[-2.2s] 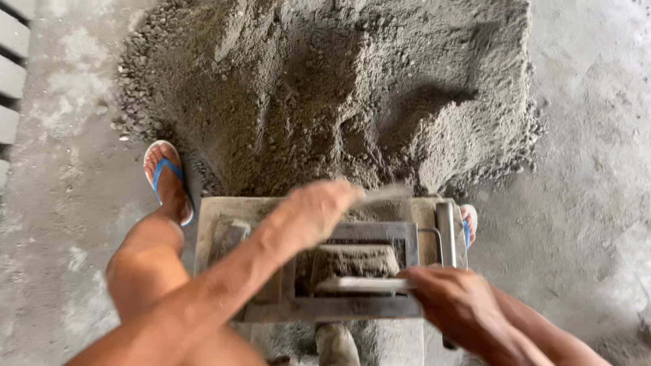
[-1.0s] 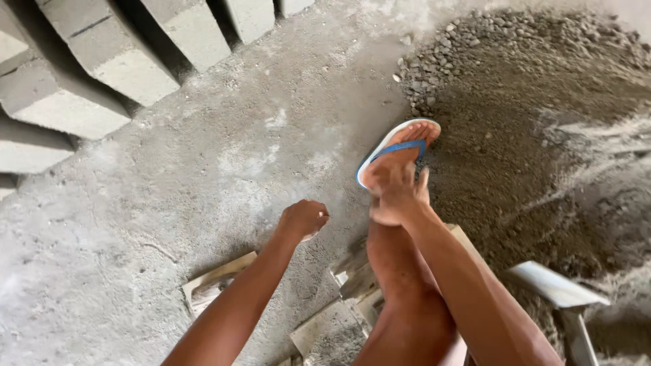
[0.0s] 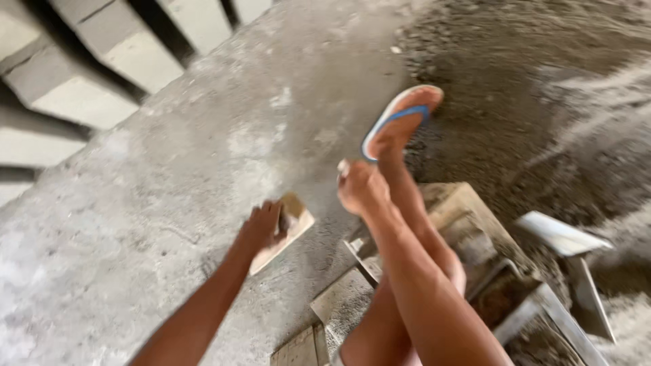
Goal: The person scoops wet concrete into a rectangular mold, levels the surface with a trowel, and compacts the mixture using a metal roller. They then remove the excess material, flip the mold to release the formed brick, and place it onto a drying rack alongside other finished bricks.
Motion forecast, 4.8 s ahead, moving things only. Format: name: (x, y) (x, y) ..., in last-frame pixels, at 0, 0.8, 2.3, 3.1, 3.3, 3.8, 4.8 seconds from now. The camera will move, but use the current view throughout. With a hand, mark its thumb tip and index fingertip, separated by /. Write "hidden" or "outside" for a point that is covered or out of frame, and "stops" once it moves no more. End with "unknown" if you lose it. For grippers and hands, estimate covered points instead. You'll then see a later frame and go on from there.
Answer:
wooden press plate with handle: (281, 232) (536, 351) (543, 354) (548, 361) outside outside (471, 223)
left hand: (288, 234)/(283, 219) outside outside/(572, 347) outside/(565, 333) outside/(588, 347) outside (444, 230)/(460, 187)
right hand: (344, 184)/(344, 185) outside outside outside outside outside (496, 249)/(502, 216)

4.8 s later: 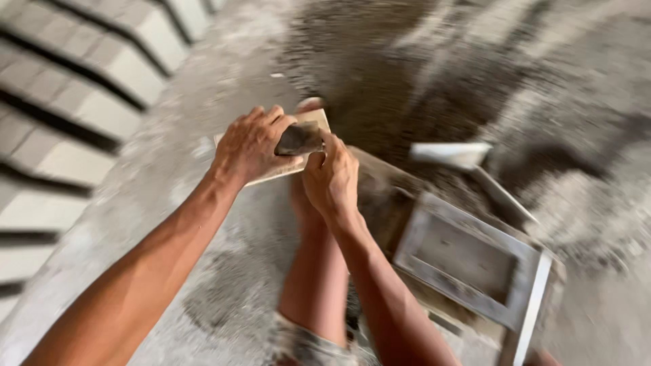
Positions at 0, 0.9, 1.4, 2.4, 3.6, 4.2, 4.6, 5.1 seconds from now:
wooden press plate with handle: (277, 145) (227, 254) hidden hidden hidden hidden hidden hidden
flat rectangular metal trowel plate: hidden hidden hidden outside outside (522, 304) (628, 297) (472, 272)
left hand: (302, 169)/(298, 134) (397, 184)/(392, 160) (485, 258)/(494, 229) outside outside (491, 249)/(491, 224) (469, 234)/(473, 216) (455, 230)/(463, 210)
right hand: (329, 163)/(325, 140) (427, 229)/(425, 210) (486, 260)/(524, 241) outside outside (522, 332)/(531, 332) (609, 319)/(627, 316) (471, 277)/(502, 269)

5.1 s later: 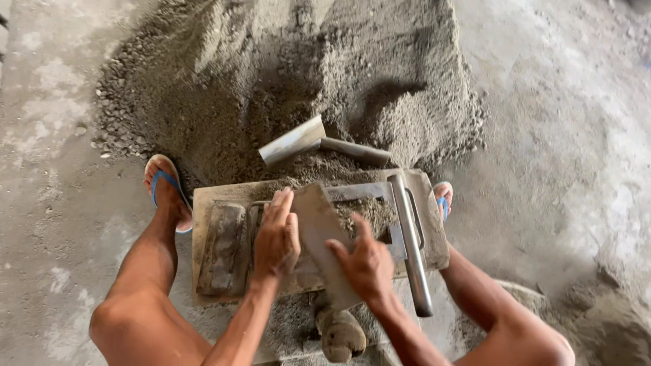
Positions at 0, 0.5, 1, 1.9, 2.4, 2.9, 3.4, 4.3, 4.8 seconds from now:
flat rectangular metal trowel plate: (328, 244) (372, 223) (381, 176) (303, 230) (365, 226) (376, 212) (375, 194) (296, 242) (534, 234)
left hand: (292, 221)/(293, 198) (311, 220)/(307, 197) (307, 217)/(306, 193) (234, 226)/(237, 196) (307, 216)/(304, 191) (306, 213)/(304, 188) (309, 214)/(305, 189) (276, 214)/(281, 191) (516, 198)/(518, 199)
right hand: (326, 250)/(350, 224) (378, 224)/(412, 191) (398, 190)/(402, 182) (321, 236)/(334, 225) (377, 228)/(402, 199) (404, 200)/(407, 164) (406, 202)/(404, 202) (309, 261)/(313, 241) (548, 265)/(544, 248)

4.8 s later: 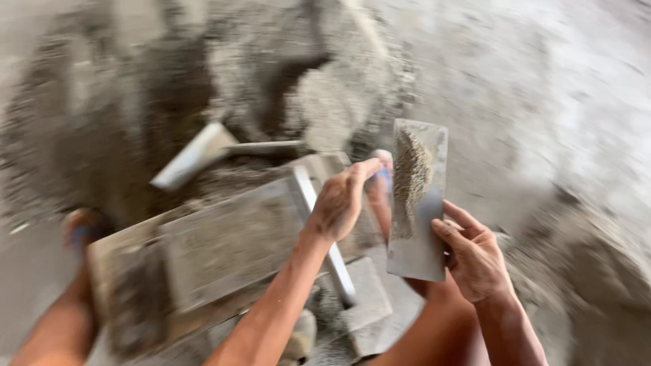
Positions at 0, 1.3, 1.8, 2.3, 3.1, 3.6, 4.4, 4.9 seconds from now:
flat rectangular metal trowel plate: (418, 199) hidden hidden (453, 292) (453, 292) (453, 292) (453, 292) hidden
left hand: (360, 177)/(380, 172) (240, 327)/(262, 333) (221, 331)/(215, 362) outside (158, 348)/(162, 350) outside (142, 359)/(163, 350) (224, 306)/(229, 309)
right hand: (435, 230)/(435, 210) (290, 358)/(286, 340) (283, 322)/(281, 320) outside outside outside outside/(365, 363) (240, 280)/(234, 265)

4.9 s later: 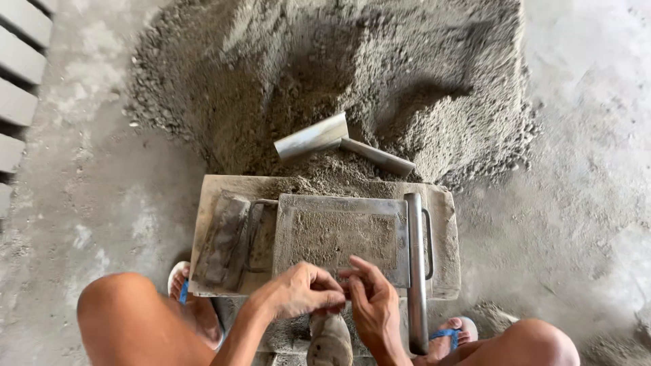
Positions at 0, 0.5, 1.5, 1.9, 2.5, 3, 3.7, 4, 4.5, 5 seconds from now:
cylindrical steel bar: (416, 272) (416, 272) (416, 272) (414, 268) (415, 266) (427, 260) (363, 283) (366, 281) (352, 286) (346, 283)
dark metal press plate with handle: (223, 241) (223, 241) (235, 223) (350, 240) (349, 232) (348, 234) (340, 240) (337, 237) (338, 231) (337, 232)
left hand: (344, 306)/(343, 310) (260, 283)/(263, 286) (249, 229)/(222, 217) (377, 268)/(362, 231) (378, 263)/(364, 227) (381, 264)/(373, 214) (332, 278)/(321, 216) (327, 278)/(322, 218) (328, 275)/(322, 211) (324, 278)/(318, 213)
right hand: (354, 283)/(348, 265) (307, 307)/(301, 309) (441, 276)/(443, 272) (437, 278)/(423, 278) (443, 273)/(437, 262) (432, 255)/(429, 241) (350, 244)/(347, 273) (358, 249)/(349, 275) (349, 264)/(344, 281) (342, 260)/(336, 282)

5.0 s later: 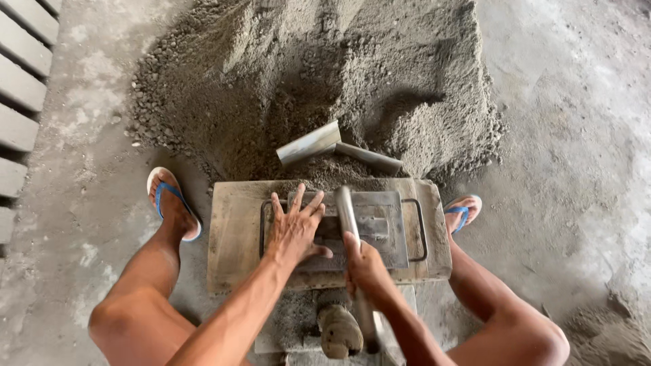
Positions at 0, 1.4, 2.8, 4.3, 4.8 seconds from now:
cylindrical steel bar: (356, 266) (386, 276) (420, 202) stops
rectangular steel brick mold: (344, 231) (344, 231) (347, 257) (342, 318) (348, 308)
dark metal press plate with handle: (341, 229) (349, 229) (348, 255) (359, 362) (359, 362)
left hand: (335, 268)/(325, 211) (340, 262)/(324, 211) (269, 232)/(271, 248) (281, 305)/(286, 318) (306, 310)/(303, 333)
right hand: (351, 244)/(347, 265) (379, 265)/(372, 286) (409, 213)/(405, 212) (412, 330)/(417, 324) (441, 334)/(426, 325)

